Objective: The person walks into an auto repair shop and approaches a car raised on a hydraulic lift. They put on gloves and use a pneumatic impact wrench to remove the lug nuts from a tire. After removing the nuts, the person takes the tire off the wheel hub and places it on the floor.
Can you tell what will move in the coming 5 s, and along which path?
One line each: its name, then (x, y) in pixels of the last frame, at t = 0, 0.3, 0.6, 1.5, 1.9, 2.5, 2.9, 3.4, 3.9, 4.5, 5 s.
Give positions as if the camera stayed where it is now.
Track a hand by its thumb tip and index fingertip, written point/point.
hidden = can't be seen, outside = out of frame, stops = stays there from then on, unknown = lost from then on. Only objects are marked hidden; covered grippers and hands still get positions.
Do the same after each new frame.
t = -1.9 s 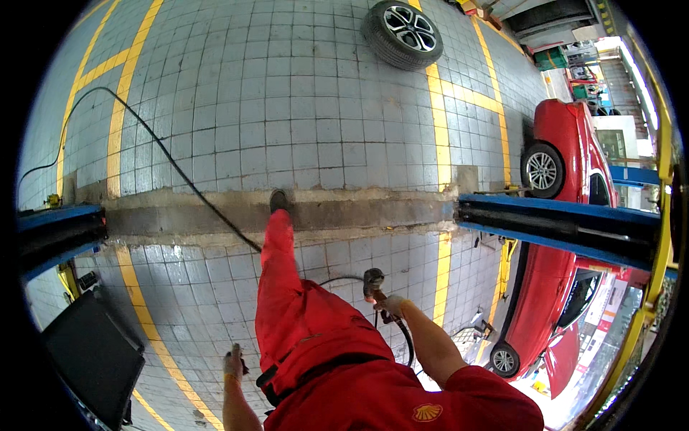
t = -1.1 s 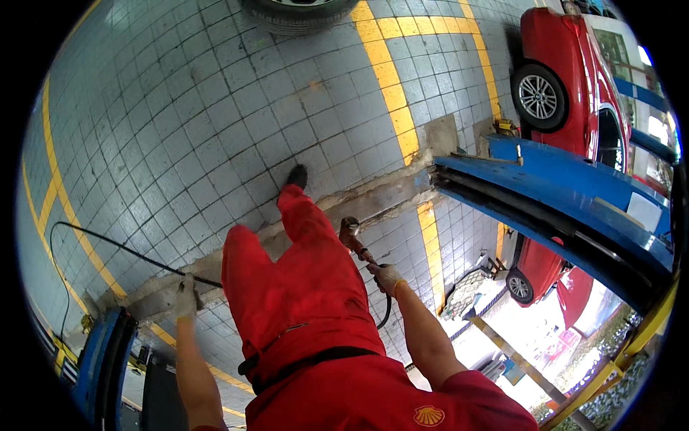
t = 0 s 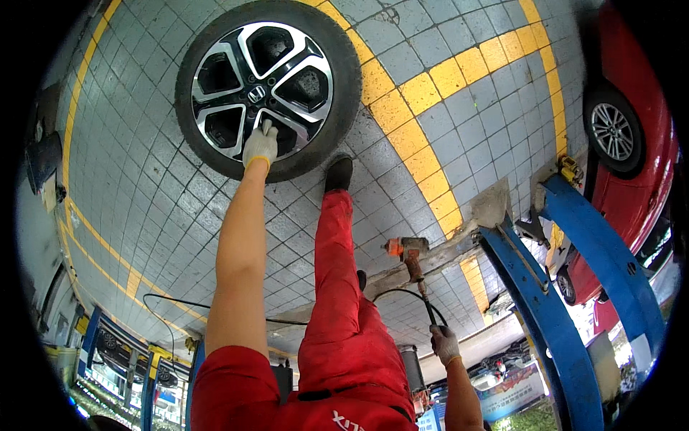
orange pneumatic impact wrench: (408, 250) (416, 219) (426, 211) (467, 164) (478, 170) stops
metal lug nuts: (265, 126) (266, 107) hidden hidden hidden hidden hidden hidden hidden hidden hidden
left hand: (271, 129)/(260, 135) (271, 109)/(261, 111) (273, 127)/(253, 122) (390, 243)/(372, 231) (557, 309)/(549, 291) (636, 259)/(625, 240) (619, 264)/(605, 245) (606, 327)/(601, 311) (582, 361)/(568, 365) (622, 380)/(603, 384) (586, 373)/(563, 370)
right hand: (433, 326)/(432, 331) (449, 298)/(446, 302) (463, 286)/(459, 290) (516, 276)/(511, 272) (559, 320)/(551, 302) (639, 300)/(649, 273) (632, 318)/(631, 294) (581, 371)/(585, 350) (571, 342)/(564, 339) (577, 382)/(563, 385) (584, 356)/(564, 372)

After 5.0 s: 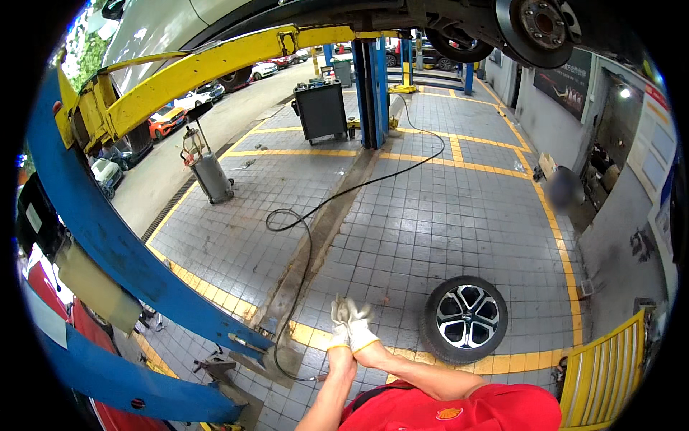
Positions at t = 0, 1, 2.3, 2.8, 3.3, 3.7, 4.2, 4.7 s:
pair of white work gloves: (350, 321) (361, 311) hidden hidden hidden hidden hidden hidden
left hand: (339, 324)/(345, 314) (352, 353)/(352, 345) (330, 425)/(329, 425) (328, 426)/(332, 425) (419, 388)/(421, 378) (441, 387)/(437, 377) (454, 384)/(446, 381) (404, 397)/(397, 394)
right hand: (345, 330)/(348, 313) (377, 301)/(372, 300) (330, 193)/(322, 182) (470, 418)/(463, 420) (465, 419)/(463, 410) (467, 407)/(464, 400) (470, 409)/(470, 407) (447, 373)/(452, 369)

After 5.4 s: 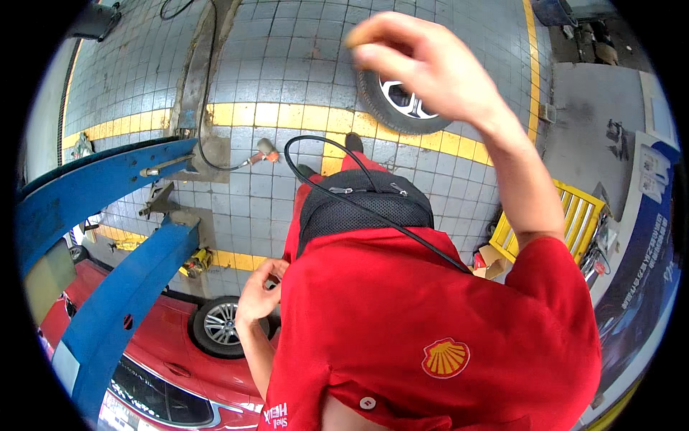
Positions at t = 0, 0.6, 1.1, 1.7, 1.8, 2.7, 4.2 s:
left hand: (291, 280)/(289, 270) (329, 193)/(336, 175) (332, 199)/(334, 187) (332, 202)/(331, 191) (331, 200)/(328, 191) (318, 228)/(317, 204) (302, 210)/(303, 226)
right hand: (359, 62)/(352, 56) (379, 184)/(370, 173) (394, 210)/(395, 196) (396, 218)/(382, 205) (389, 215)/(377, 202) (370, 203)/(357, 184) (374, 203)/(364, 169)

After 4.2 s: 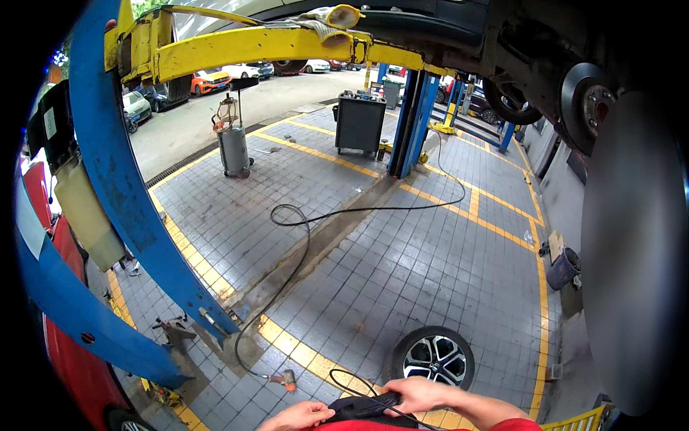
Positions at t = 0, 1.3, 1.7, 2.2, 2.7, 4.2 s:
black rectangular device: (379, 403) (381, 374) (381, 376) (379, 375) (382, 373) (399, 359)
left hand: (333, 411)/(326, 422) (347, 399)/(335, 411) (348, 414)/(348, 408) (360, 415)/(365, 408) (356, 415)/(361, 412) (368, 418)/(361, 413)
right hand: (387, 411)/(385, 396) (395, 376)/(382, 382) (397, 378)/(383, 384) (394, 377)/(380, 383) (397, 374)/(380, 381) (417, 358)/(389, 368)

